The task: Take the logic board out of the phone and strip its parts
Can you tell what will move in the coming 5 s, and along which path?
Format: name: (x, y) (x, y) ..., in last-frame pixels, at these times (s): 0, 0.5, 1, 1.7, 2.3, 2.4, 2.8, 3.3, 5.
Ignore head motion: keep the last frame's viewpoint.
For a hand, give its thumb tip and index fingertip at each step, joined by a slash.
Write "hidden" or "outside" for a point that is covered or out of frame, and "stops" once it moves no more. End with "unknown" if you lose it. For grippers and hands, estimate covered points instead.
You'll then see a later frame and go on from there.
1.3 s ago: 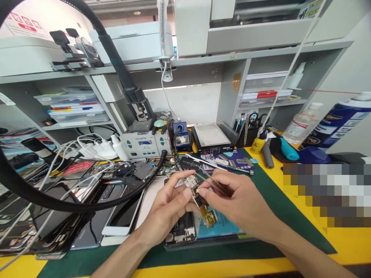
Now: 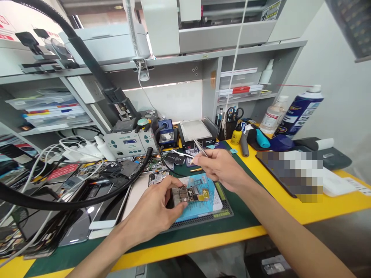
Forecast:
metal tweezers: (201, 150) (192, 159) (187, 163) (192, 157) hidden hidden hidden hidden (184, 174)
left hand: (188, 204)/(184, 190) (187, 192)/(188, 184) (184, 188)/(190, 183) outside outside outside (12, 272)/(30, 260) (11, 262)/(30, 251) unknown
right hand: (190, 158)/(197, 164) (185, 173)/(195, 178) (182, 177)/(191, 183) (192, 165)/(191, 168) unknown

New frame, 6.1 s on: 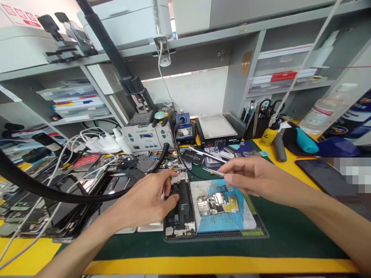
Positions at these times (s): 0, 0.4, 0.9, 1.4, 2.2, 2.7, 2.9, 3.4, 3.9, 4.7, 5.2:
phone logic board with yellow tab: (217, 203) (217, 203) (217, 203) (219, 204) (221, 196) (218, 192) (220, 193) (205, 190) (197, 193) (206, 197) (206, 196)
metal tweezers: (218, 174) (219, 173) (223, 170) (229, 168) (234, 171) (232, 166) (234, 165) (232, 170) (226, 171) (233, 190) (232, 191)
left hand: (178, 197)/(181, 184) (165, 227)/(179, 210) (202, 219)/(204, 199) (207, 211)/(210, 201) (210, 207)/(223, 182) (214, 208)/(211, 173) (218, 206)/(214, 173) (202, 194)/(205, 170) (193, 190)/(208, 174) (199, 190)/(216, 183) (204, 191)/(219, 186)
right hand: (224, 177)/(218, 178) (226, 177)/(220, 178) (228, 175)/(226, 182) (226, 176)/(225, 183) (226, 194)/(236, 193) (228, 186)/(238, 187) (227, 180)/(242, 186) (227, 175)/(224, 193) (227, 176)/(231, 188) (227, 194)/(225, 203) (227, 192)/(225, 201)

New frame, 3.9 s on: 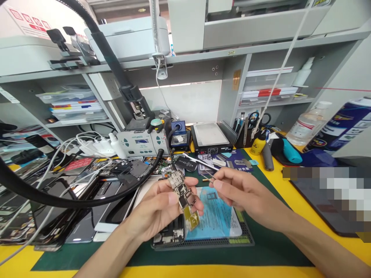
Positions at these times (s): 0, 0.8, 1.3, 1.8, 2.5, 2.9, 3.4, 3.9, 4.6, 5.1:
phone logic board with yellow tab: (184, 198) (193, 202) stops
metal tweezers: (212, 178) (217, 196) (217, 197) (217, 194) (216, 198) (217, 194) (216, 195) stops
left hand: (179, 196)/(195, 181) (185, 196)/(201, 190) (189, 197)/(204, 193) (191, 198)/(204, 196) (186, 196)/(204, 197) (187, 197)/(204, 197) (186, 197)/(204, 197) (190, 198)/(206, 195) (185, 197)/(203, 193) (186, 197)/(202, 199)
right hand: (213, 183)/(217, 194) (212, 200)/(210, 209) (212, 199)/(210, 207) (216, 200)/(211, 202) (218, 206)/(210, 206) (219, 204)/(212, 204) (218, 204)/(212, 207) (214, 203)/(213, 206) (216, 200)/(214, 206) (216, 197)/(214, 204)

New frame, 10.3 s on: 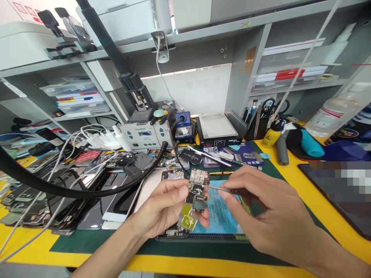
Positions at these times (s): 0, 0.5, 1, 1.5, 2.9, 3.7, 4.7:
phone logic board with yellow tab: (196, 198) (197, 198) (204, 196) (217, 209) (212, 209) stops
metal tweezers: (228, 190) (227, 190) (233, 166) (234, 168) (234, 179) hidden hidden
left hand: (192, 190)/(209, 195) (195, 190)/(209, 189) (212, 188)/(212, 196) (225, 211)/(233, 222) unknown
right hand: (228, 192)/(225, 197) (227, 194)/(224, 196) (236, 171)/(236, 179) (238, 167)/(239, 178) (236, 181)/(238, 191) (72, 254)/(68, 245) (78, 235)/(75, 223)

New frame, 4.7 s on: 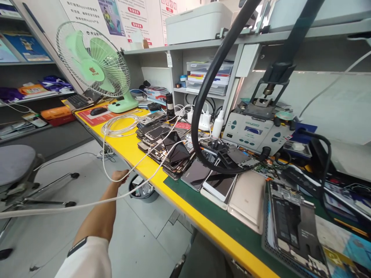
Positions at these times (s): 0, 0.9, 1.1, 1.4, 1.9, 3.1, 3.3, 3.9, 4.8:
phone logic board with yellow tab: (356, 266) (356, 266) (356, 266) (356, 266) (358, 276) outside outside outside outside
right hand: (230, 200)/(224, 187) outside outside outside outside outside outside outside outside

